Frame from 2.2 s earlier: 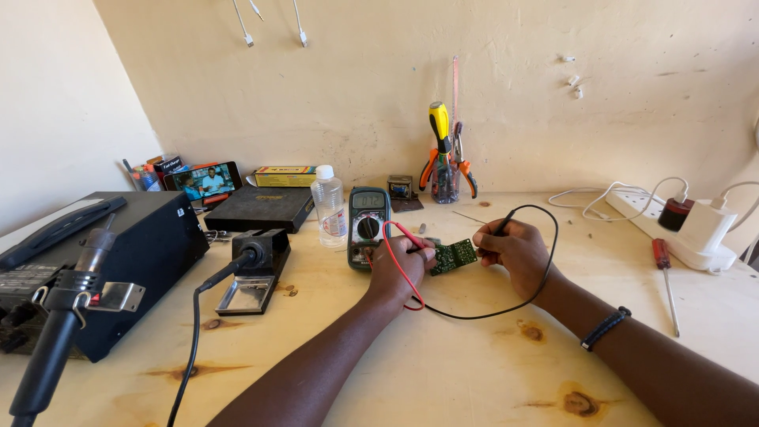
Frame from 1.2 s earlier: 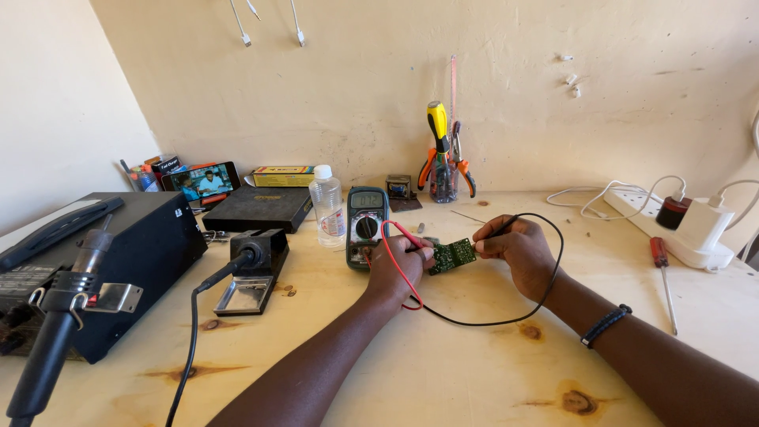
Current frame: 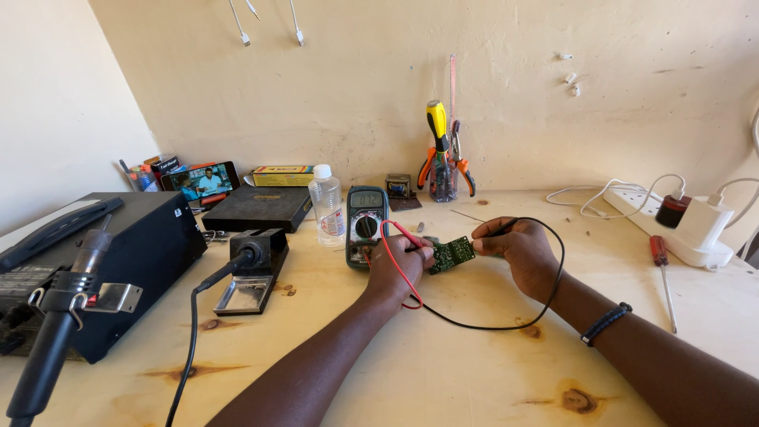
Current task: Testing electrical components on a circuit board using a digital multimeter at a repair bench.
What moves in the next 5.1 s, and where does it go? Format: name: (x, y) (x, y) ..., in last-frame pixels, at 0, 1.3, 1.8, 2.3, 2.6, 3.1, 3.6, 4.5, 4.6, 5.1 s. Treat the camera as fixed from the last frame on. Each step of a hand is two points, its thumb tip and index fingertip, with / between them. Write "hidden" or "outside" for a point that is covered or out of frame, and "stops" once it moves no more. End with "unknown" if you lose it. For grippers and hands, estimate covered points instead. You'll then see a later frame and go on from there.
left hand: (431, 248)/(434, 244) (432, 249)/(434, 245) (433, 250)/(434, 245) (433, 252)/(435, 246) (434, 251)/(435, 246) (445, 256)/(446, 250) (440, 252)/(443, 246) stops

